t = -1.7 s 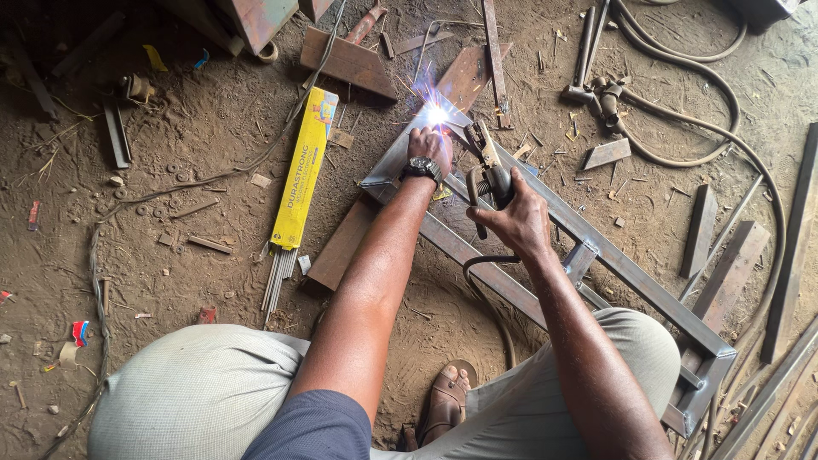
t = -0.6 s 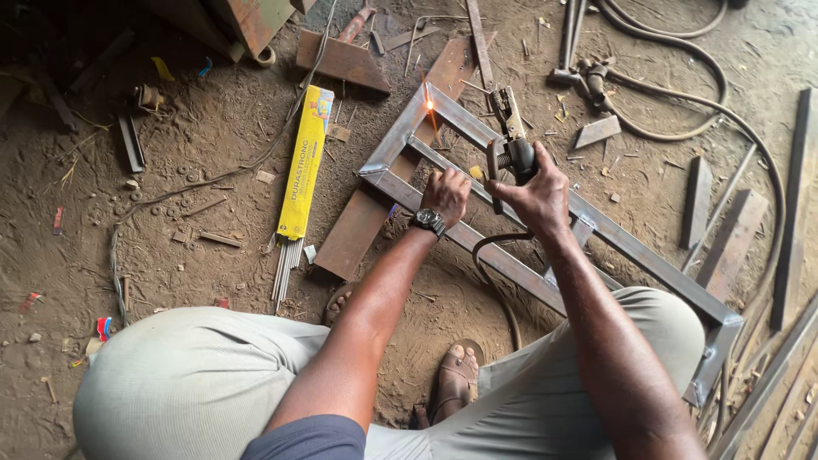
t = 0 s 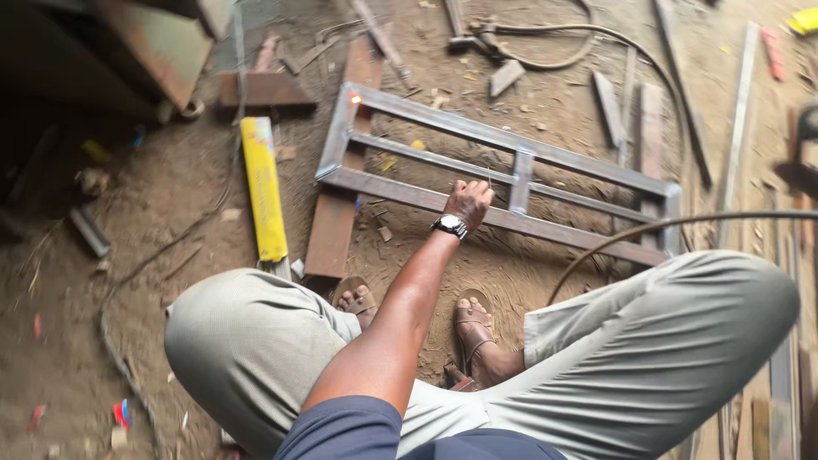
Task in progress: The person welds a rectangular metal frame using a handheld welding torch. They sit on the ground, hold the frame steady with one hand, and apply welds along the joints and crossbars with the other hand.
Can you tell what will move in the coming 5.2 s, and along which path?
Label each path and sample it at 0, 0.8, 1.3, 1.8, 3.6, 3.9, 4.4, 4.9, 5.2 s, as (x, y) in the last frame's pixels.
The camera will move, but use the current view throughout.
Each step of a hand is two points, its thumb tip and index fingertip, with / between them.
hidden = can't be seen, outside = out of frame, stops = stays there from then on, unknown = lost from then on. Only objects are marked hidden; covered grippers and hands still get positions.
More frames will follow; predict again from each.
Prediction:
rectangular steel frame with crossbars: (520, 183) (520, 183) (520, 183) (520, 183) (562, 169) (574, 162) (554, 157) (547, 165) (549, 155)
welding electrode holder with cable: (548, 254) (687, 454) (653, 446) hidden hidden hidden hidden hidden hidden
left hand: (493, 190)/(497, 192) (502, 200)/(500, 206) (465, 196)/(470, 190) (474, 221)/(476, 170) (486, 122)/(501, 87) (494, 123)/(512, 59) (487, 84)/(495, 70) (482, 89)/(488, 80) (483, 68)/(491, 62)
right hand: (706, 188)/(758, 154) (652, 435)/(658, 434) (734, 356)/(787, 374) (744, 205)/(750, 164) (664, 163)/(674, 132) (664, 164)/(687, 109) (583, 213)/(614, 176) (569, 210)/(575, 180) (564, 193)/(568, 181)

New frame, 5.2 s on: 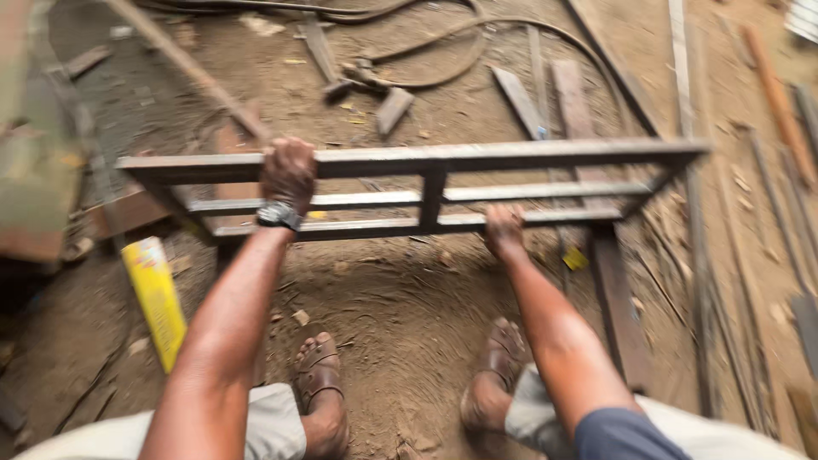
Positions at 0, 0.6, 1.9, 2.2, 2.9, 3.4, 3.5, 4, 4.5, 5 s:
rectangular steel frame with crossbars: (432, 198) (429, 212) (426, 219) stops
welding electrode holder with cable: hidden hidden hidden hidden hidden outside outside hidden outside (719, 230)
short thin welding rod: hidden hidden (246, 200) (274, 198) (366, 194) (474, 188) (480, 181) hidden hidden hidden
left hand: (306, 142)/(312, 134) (329, 174)/(335, 148) (259, 222)/(261, 213) (285, 222)/(289, 225) (466, 210)/(456, 205) (550, 134)/(544, 130) (571, 112)/(566, 108) (580, 148)/(572, 136) (574, 124)/(580, 105) (476, 107)/(469, 93)
right hand: (480, 220)/(480, 208) (495, 275)/(494, 250) (657, 342)/(661, 338) (606, 365)/(619, 364) (649, 447)/(683, 458) outside outside outside outside (667, 219)/(704, 198)

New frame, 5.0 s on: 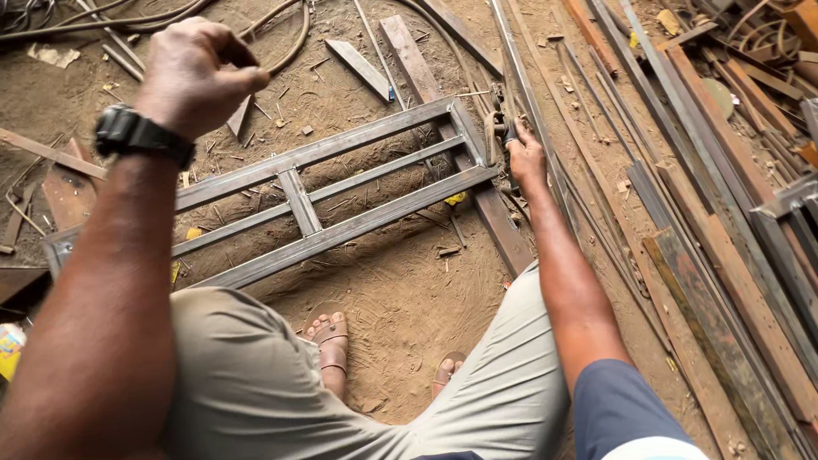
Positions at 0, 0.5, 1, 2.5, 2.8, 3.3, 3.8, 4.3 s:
welding electrode holder with cable: (506, 130) (492, 124) (485, 122) (486, 123) (487, 120) (491, 118) (492, 112) (490, 136)
short thin welding rod: hidden (258, 108) hidden (321, 146) hidden hidden hidden (224, 247)
left hand: (261, 82)/(249, 70) (245, 126)/(234, 111) (281, 141)/(274, 131) (312, 152)/(308, 145) (326, 153)/(319, 147) (342, 155)/(337, 147) (169, 92)/(143, 53) (277, 282)/(239, 266)
right hand: (495, 135)/(520, 108) (469, 151)/(505, 101) (462, 149)/(498, 100) (463, 149)/(501, 101) (467, 148)/(504, 102) (469, 142)/(509, 101) (467, 141)/(491, 108) (467, 150)/(481, 148)

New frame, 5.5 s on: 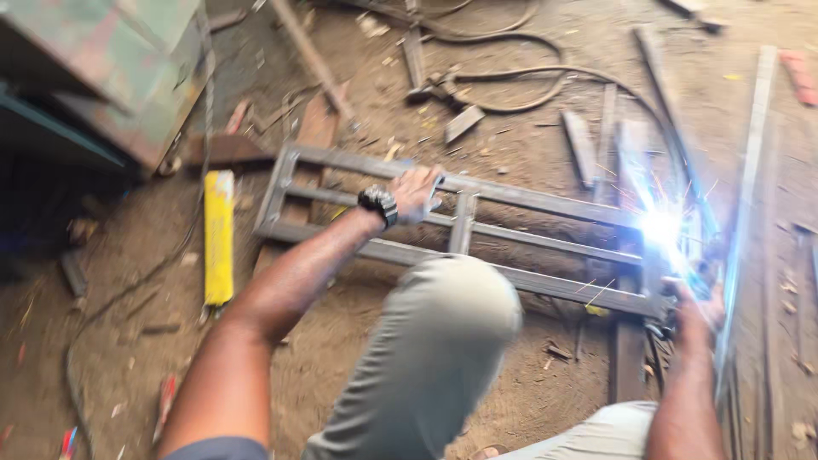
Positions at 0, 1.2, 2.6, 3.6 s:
welding electrode holder with cable: (693, 284) (687, 270) stops
left hand: (439, 198)/(442, 174) (512, 186)/(515, 186) stops
right hand: (665, 272)/(698, 261) (646, 279)/(723, 267) (644, 275)/(723, 261) (655, 276)/(717, 269)

